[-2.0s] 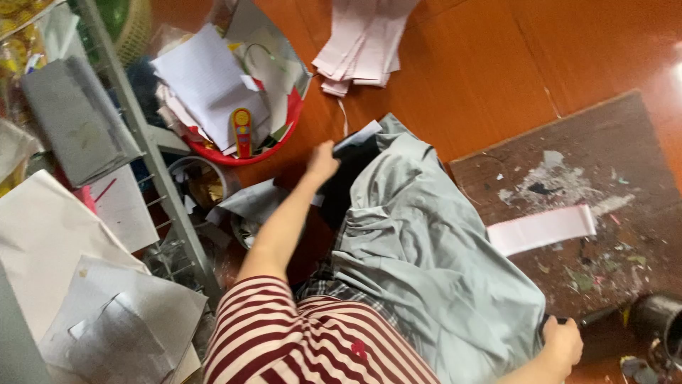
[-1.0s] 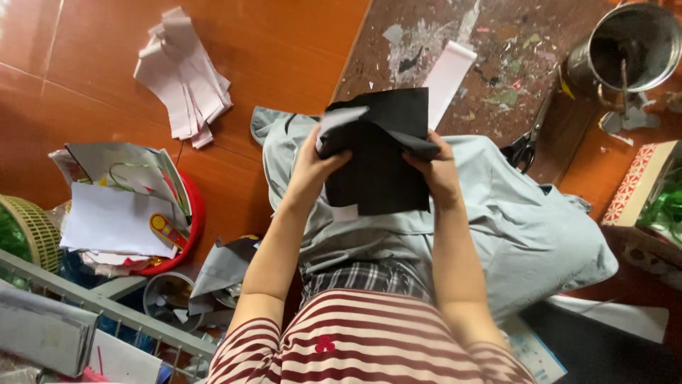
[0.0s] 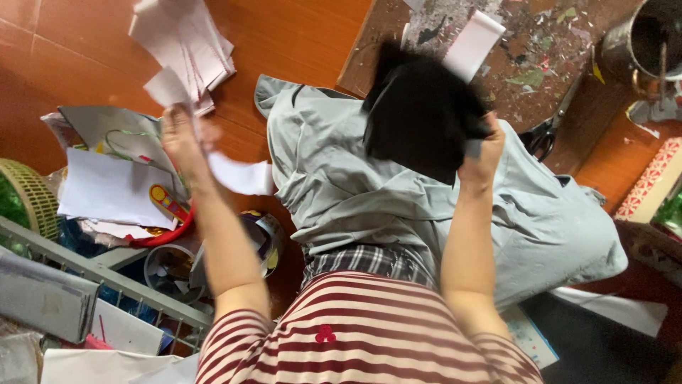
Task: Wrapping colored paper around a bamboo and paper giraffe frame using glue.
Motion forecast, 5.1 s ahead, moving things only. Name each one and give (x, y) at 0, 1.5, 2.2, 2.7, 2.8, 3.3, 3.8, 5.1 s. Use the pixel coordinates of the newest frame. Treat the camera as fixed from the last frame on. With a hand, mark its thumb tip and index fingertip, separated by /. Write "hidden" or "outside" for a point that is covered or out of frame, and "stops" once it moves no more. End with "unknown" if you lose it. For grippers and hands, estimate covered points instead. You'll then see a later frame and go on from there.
black paper sheet: (424, 115) outside outside stops
red paper strip with pale back: (474, 45) (474, 45) (528, 25) (513, 26) (509, 26) (475, 55) (505, 97) (653, 273)
thin stack of pale pink paper strips: (474, 45) (474, 45) (528, 25) (513, 26) (509, 26) (475, 55) (501, 103) (653, 273)
curved white paper scrap: (229, 171) hidden (284, 176) stops
narrow pink paper trimming: hidden (292, 88) (454, 46) stops
left hand: (175, 108)/(191, 119) (274, 94)/(262, 72) (419, 204)/(427, 198) (408, 154)/(417, 146) (414, 158)/(422, 151) (431, 100)/(423, 58) (384, 90)/(390, 70) (381, 138)/(371, 141)
right hand: (460, 123)/(462, 119) (662, 283)/outside (484, 78)/(492, 67) (479, 76)/(481, 68) (469, 78)/(471, 73) (427, 111)/(430, 101) (610, 80)/(600, 25) unknown

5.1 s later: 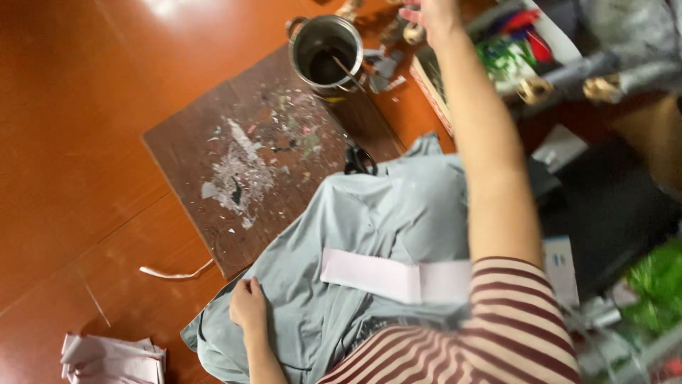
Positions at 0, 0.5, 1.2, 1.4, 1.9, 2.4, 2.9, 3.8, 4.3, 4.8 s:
black paper sheet: (541, 181) (541, 181) (541, 181) (541, 181) (541, 181) (511, 165) (371, 167) (293, 227) (292, 224) (255, 236)
left hand: (255, 276)/(253, 283) (247, 255)/(246, 260) (235, 244)/(237, 246) (225, 249)/(232, 247) (234, 256)/(239, 242) (264, 267)/(273, 260) (317, 248)/(315, 228) (295, 236)/(297, 232) (307, 242)/(315, 236) (259, 245)/(270, 234)

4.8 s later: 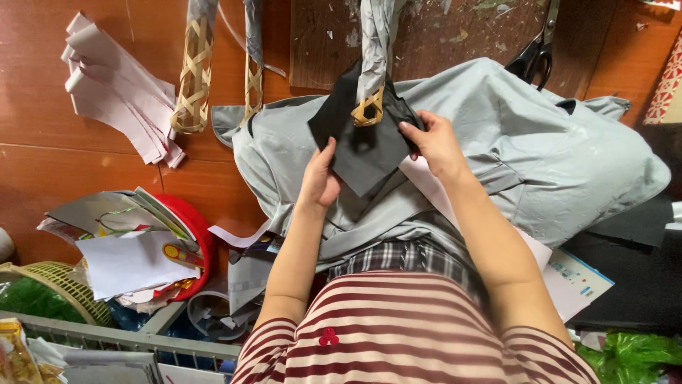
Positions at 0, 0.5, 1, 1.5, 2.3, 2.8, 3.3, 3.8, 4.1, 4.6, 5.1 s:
bamboo and paper giraffe frame: (375, 48) (375, 48) (363, 33) (361, 40) (362, 46) (355, 39) (355, 38) (360, 36) (357, 38) (344, 31) outside
black paper sheet: (362, 141) (345, 125) (361, 113) (353, 113) (368, 129) (370, 117) (363, 116) (360, 120) (359, 125) (348, 109) (351, 110)
red paper strip with pale back: (437, 190) (437, 190) (437, 190) (437, 190) (437, 190) (437, 190) (437, 190) (437, 190) (437, 190) (417, 168) (453, 129)
left hand: (328, 140)/(342, 133) (322, 129)/(347, 123) (367, 143)/(336, 110) (347, 115)/(344, 108) (375, 92)/(364, 61) (375, 92)/(365, 66) (368, 83)/(365, 69) (362, 81)/(368, 76) (358, 86)/(367, 74) (352, 63)/(363, 55) (349, 75)/(359, 70)
right hand: (404, 125)/(403, 125) (391, 150)/(380, 133) (380, 108)/(378, 102) (370, 103)/(377, 105) (372, 92)/(375, 95) (375, 148)/(377, 153) (373, 106)/(377, 91) (370, 98)/(376, 92) (367, 90)/(369, 87) (414, 148)/(420, 118) (475, 129)/(474, 125)

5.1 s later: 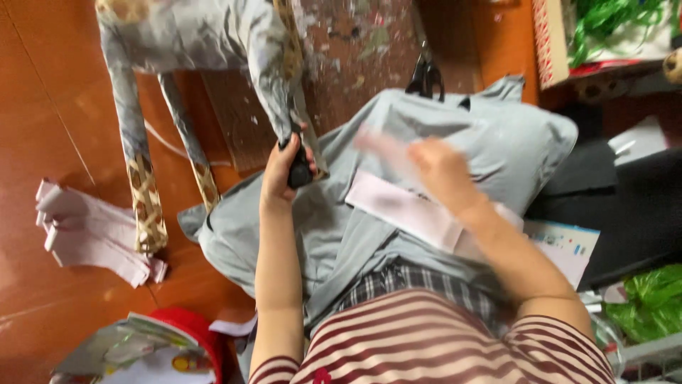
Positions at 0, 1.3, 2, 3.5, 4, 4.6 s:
bamboo and paper giraffe frame: (208, 37) (200, 22) (241, 48) (301, 68) (288, 55) (285, 56)
black paper sheet: (298, 167) (305, 157) (312, 161) (321, 162) (324, 162) (328, 162)
red paper strip with pale back: (400, 158) (354, 23) (353, 111) (357, 116) (354, 108) (360, 110)
left hand: (295, 135)/(304, 127) (300, 125)/(310, 120) (263, 153)/(285, 141) (304, 144)/(300, 127) (331, 139)/(304, 118) (304, 138)/(308, 120)
right hand: (414, 155)/(412, 152) (369, 26)/(358, 6) (314, 148)/(294, 131) (338, 134)/(337, 127) (349, 135)/(348, 153) (301, 105)/(305, 126)

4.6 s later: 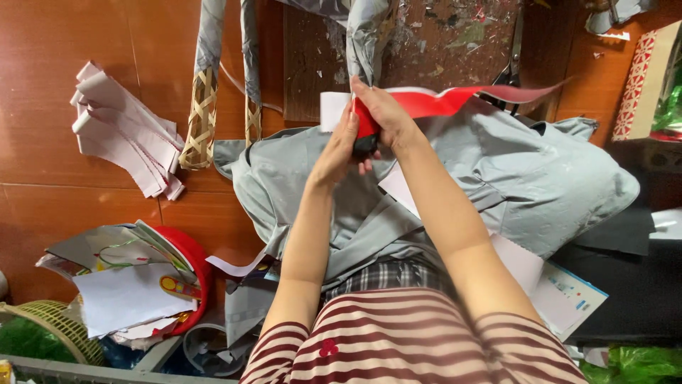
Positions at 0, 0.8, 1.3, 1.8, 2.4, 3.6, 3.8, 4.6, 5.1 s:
bamboo and paper giraffe frame: (357, 21) (217, 57) (320, 11) (336, 20) (335, 14) outside outside outside outside
black paper sheet: (365, 145) hidden hidden hidden (356, 152) (344, 153) (343, 152) (344, 157) (349, 158)
red paper strip with pale back: (421, 102) (304, 57) (376, 79) (420, 86) (404, 96) (299, 72) (299, 47) (388, 87) (366, 92)
left hand: (352, 113)/(357, 96) (371, 45)/(372, 4) (366, 103)/(341, 73) (366, 107)/(331, 73) (373, 116)/(338, 71) (285, 69)/(252, 61) (309, 37)/(286, 23) (360, 105)/(324, 69) (359, 109)/(328, 75)
right hand: (356, 78)/(352, 101) (359, 92)/(362, 85) (383, 98)/(381, 105) (497, 102)/(526, 87) (347, 69)/(339, 77) (348, 83)/(338, 79) (350, 87)/(352, 71) (379, 104)/(372, 103) (341, 73)/(342, 84)

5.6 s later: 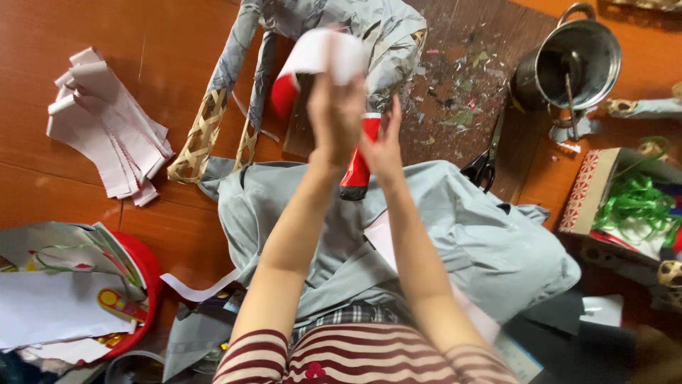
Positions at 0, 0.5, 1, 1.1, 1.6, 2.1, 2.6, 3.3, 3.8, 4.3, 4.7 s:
bamboo and paper giraffe frame: (330, 21) (326, 27) (317, 17) (316, 17) (321, 16) (329, 4) outside (330, 3) (329, 4) (334, 5) (329, 12)
red paper strip with pale back: (320, 75) (409, 120) (410, 112) (402, 111) (369, 122) (354, 120) (370, 82) (378, 80) (376, 84) (380, 94) (371, 102)
left hand: (361, 84)/(342, 55) (371, 119)/(350, 95) (377, 124)/(367, 110) (376, 124)/(365, 110) (374, 127)/(346, 96) (351, 93)/(346, 85) (372, 89)/(369, 58) (379, 116)/(372, 108) (383, 117)/(375, 112) (373, 154)/(375, 142) (323, 149)/(324, 134)
right hand: (362, 124)/(369, 113) (402, 119)/(398, 113) (448, 119)/(449, 114) (448, 119)/(458, 113) (350, 87)/(414, 58) (360, 74)/(351, 78) (377, 87)/(393, 64) (412, 47)/(412, 44) (407, 39)/(453, 18) (412, 27)/(436, 10) (422, 32)/(443, 14)

